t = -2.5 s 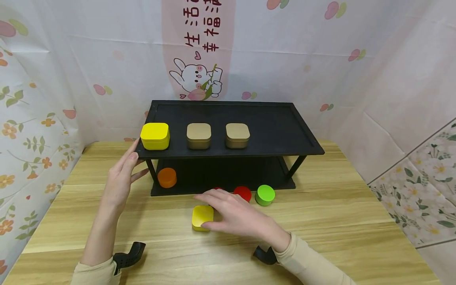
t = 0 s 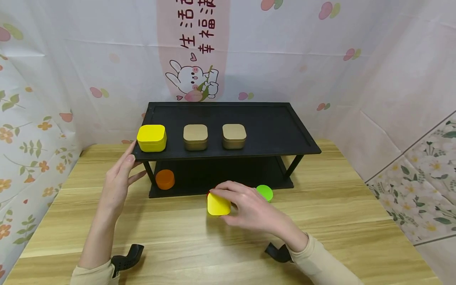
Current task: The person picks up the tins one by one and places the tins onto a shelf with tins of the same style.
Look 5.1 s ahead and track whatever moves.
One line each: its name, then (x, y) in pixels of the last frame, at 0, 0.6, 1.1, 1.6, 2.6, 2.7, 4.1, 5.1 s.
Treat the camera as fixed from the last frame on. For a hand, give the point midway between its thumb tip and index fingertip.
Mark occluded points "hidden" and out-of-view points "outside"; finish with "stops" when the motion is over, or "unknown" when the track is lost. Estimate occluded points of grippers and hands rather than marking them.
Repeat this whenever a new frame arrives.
yellow square tin: (219, 204) (251, 186) (269, 171) (278, 152) (276, 135) stops
right hand: (218, 206) (251, 187) (270, 173) (280, 153) (278, 135) (278, 135) (274, 134) (279, 129)

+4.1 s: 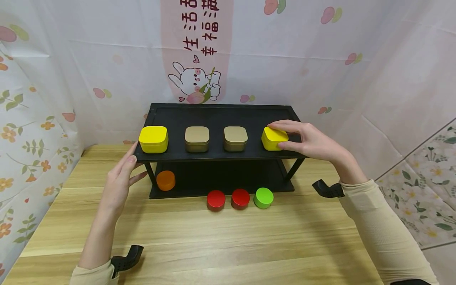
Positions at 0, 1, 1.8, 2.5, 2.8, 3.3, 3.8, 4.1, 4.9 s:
right hand: (276, 136) (281, 131) (284, 147) (257, 174) (243, 181) (230, 186) (217, 193) (215, 196) (214, 200)

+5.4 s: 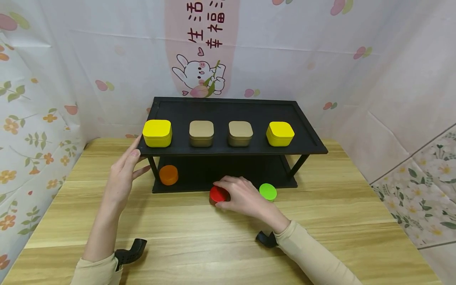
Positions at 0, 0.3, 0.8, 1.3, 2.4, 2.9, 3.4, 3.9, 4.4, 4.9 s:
red round tin: (219, 195) (217, 193) (209, 187) (205, 180) (201, 173) stops
right hand: (217, 195) (215, 194) (207, 188) (202, 180) (199, 173) (198, 173) (196, 174) (198, 171) (216, 170) (234, 173)

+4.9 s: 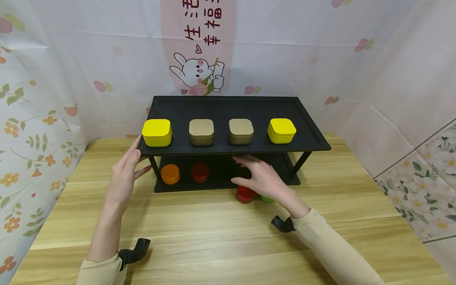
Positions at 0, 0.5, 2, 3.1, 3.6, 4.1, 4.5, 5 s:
red round tin: (246, 193) (246, 193) (246, 193) (246, 193) (245, 187) (242, 180) (239, 175) (238, 172)
right hand: (235, 170) (244, 175) (246, 190) (245, 194) (244, 188) (240, 181) (237, 175) (236, 172)

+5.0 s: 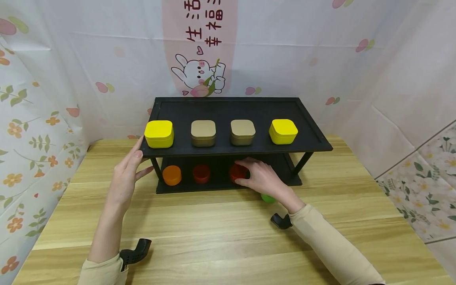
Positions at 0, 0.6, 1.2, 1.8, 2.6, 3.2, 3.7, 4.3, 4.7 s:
green round tin: (270, 193) (270, 193) (270, 193) (270, 193) (270, 193) (270, 193) (271, 192) (274, 187) (276, 180)
right hand: (237, 172) (238, 171) (238, 171) (243, 170) (256, 183) (265, 191) (269, 193) (271, 188) (273, 179)

